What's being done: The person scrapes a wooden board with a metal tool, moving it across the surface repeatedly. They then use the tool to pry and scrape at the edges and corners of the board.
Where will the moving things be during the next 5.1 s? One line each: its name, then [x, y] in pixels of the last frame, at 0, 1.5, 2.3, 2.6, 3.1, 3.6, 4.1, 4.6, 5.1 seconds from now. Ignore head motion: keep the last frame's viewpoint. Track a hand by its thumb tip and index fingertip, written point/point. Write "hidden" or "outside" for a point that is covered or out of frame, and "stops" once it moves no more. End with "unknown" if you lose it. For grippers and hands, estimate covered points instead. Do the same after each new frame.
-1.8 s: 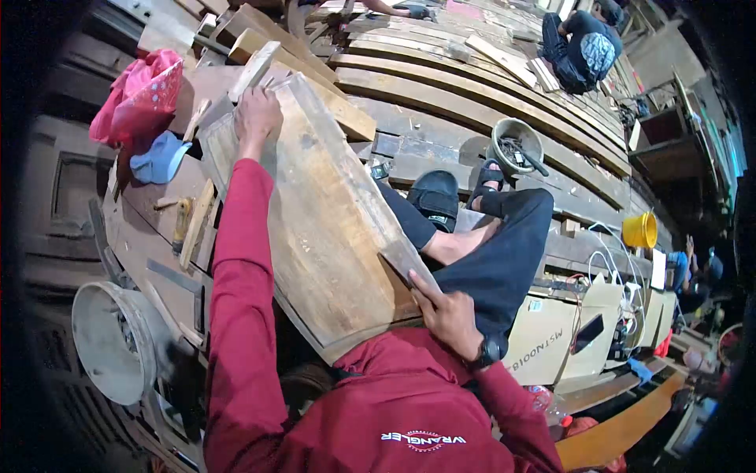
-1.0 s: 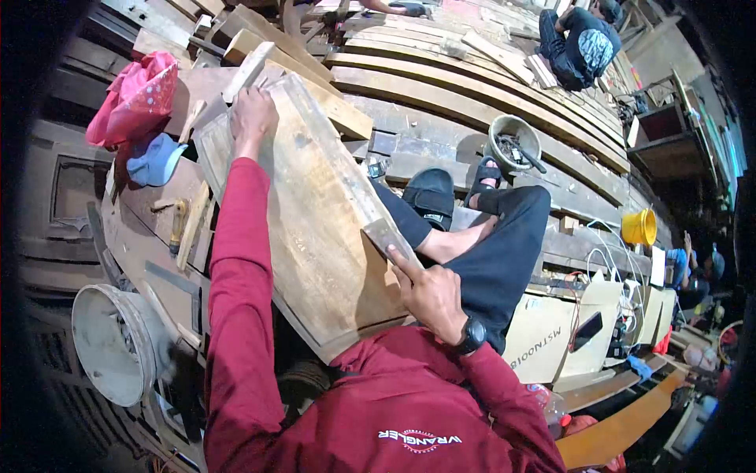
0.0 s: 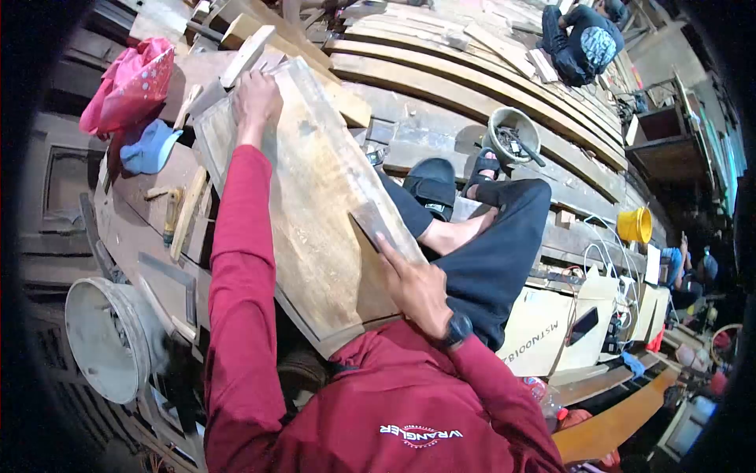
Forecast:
metal scraper with dark handle: [382, 236] [411, 261] [368, 277] [446, 203] [384, 220] [407, 199] [412, 216] [415, 220] [400, 236]
right hand: [385, 263]/[381, 238] [419, 289]/[410, 264] [394, 310]/[373, 282] [446, 237]/[446, 209] [409, 250]/[390, 224] [419, 235]/[408, 203] [426, 251]/[415, 226] [425, 254]/[418, 229] [415, 269]/[404, 241]

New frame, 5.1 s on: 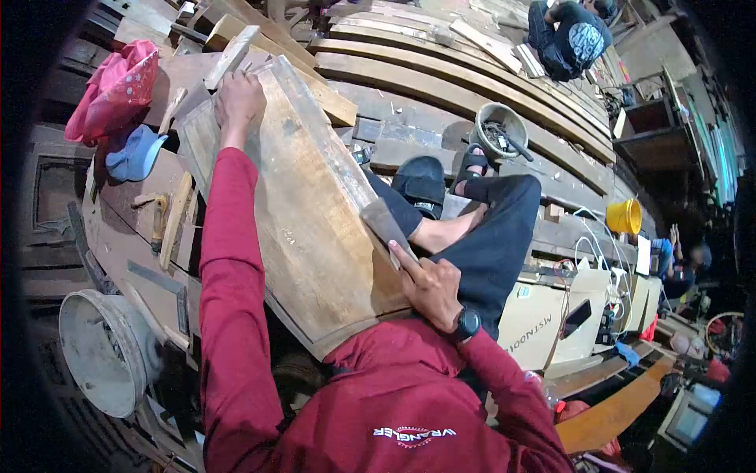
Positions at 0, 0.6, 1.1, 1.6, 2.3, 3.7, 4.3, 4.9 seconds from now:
metal scraper with dark handle: [391, 236] [393, 237] [364, 273] [336, 276] [340, 280] [340, 280] [332, 267] [370, 285]
right hand: [407, 269]/[395, 242] [409, 264]/[397, 242] [385, 307]/[367, 279] [355, 318]/[339, 288] [477, 238]/[487, 218] [655, 360]/[672, 303] [345, 293]/[343, 257] [379, 313]/[366, 282]

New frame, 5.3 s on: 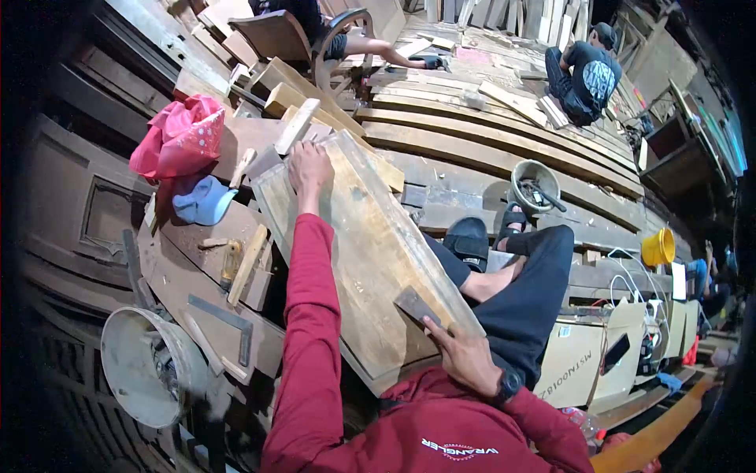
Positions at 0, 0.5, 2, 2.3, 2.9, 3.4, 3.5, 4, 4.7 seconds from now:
metal scraper with dark handle: [424, 313] [417, 306] [417, 310] [394, 280] [397, 273] [403, 273] [398, 270] [389, 267] [408, 294]
left hand: [318, 146]/[311, 147] [316, 145]/[306, 144] [324, 165]/[317, 160] [317, 147]/[308, 145] [318, 145]/[310, 147] [322, 152]/[317, 151] [326, 152]/[322, 150] [323, 152]/[322, 143] [313, 164]/[306, 153]
right hand: [445, 346]/[428, 317] [426, 336]/[420, 308] [428, 339]/[418, 316] [408, 308]/[399, 284] [410, 298]/[403, 276] [413, 298]/[406, 275] [408, 298]/[402, 273] [401, 295]/[392, 269] [421, 322]/[412, 295]

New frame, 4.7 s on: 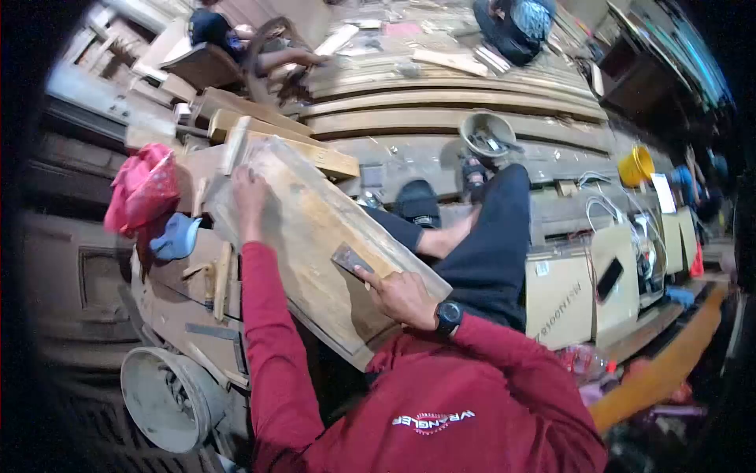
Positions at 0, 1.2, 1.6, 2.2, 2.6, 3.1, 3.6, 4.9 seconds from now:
metal scraper with dark handle: [358, 266] [352, 312] [360, 271] [344, 270] [370, 297] [357, 290] [336, 273] [325, 260]
left hand: [253, 175]/[245, 167] [254, 226]/[237, 223] stops
right hand: [375, 290]/[360, 266] [380, 326]/[353, 307] [376, 295]/[362, 269] [367, 295]/[347, 273] [391, 318]/[366, 292] [375, 317]/[361, 291] [359, 304]/[339, 274] [348, 286]/[330, 258]

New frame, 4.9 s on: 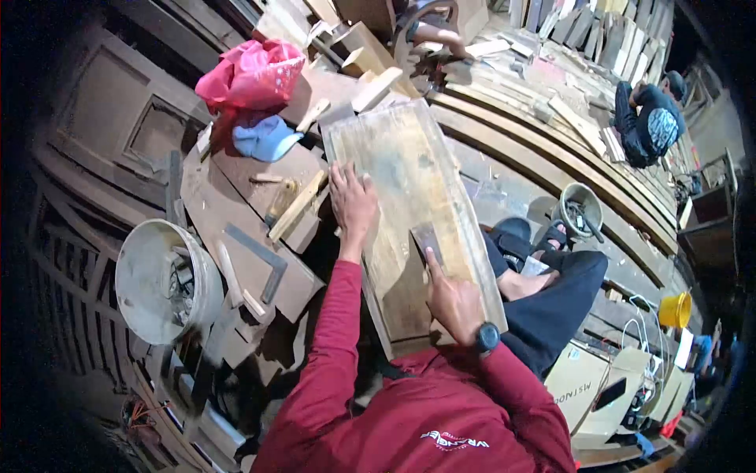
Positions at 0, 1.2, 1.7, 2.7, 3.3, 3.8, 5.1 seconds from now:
metal scraper with dark handle: [428, 248] [424, 213] [437, 237] [430, 255] [425, 246] hidden [448, 283]
right hand: [434, 284]/[433, 249] [434, 250]/[430, 214] [440, 273]/[441, 234] [432, 287]/[433, 251] [429, 279]/[429, 241] [483, 339]/[483, 297] [449, 312]/[458, 283]

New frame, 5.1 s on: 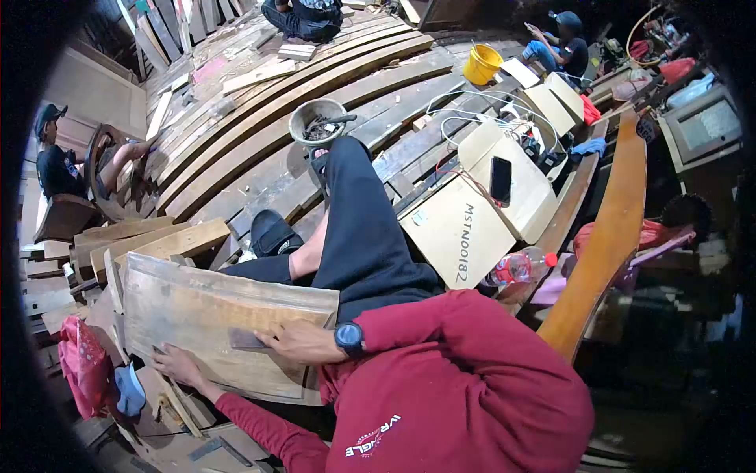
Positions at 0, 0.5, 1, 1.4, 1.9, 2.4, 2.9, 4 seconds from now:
metal scraper with dark handle: [255, 339] [236, 326] [222, 325] [221, 326] [234, 333] [246, 338] [258, 351] [258, 356]
right hand: [283, 348]/[259, 329] [263, 347]/[230, 328] [245, 345]/[216, 330] [244, 336]/[219, 329] [263, 342]/[232, 336] [277, 351]/[243, 345] [288, 366]/[255, 353] [347, 314]/[315, 290]

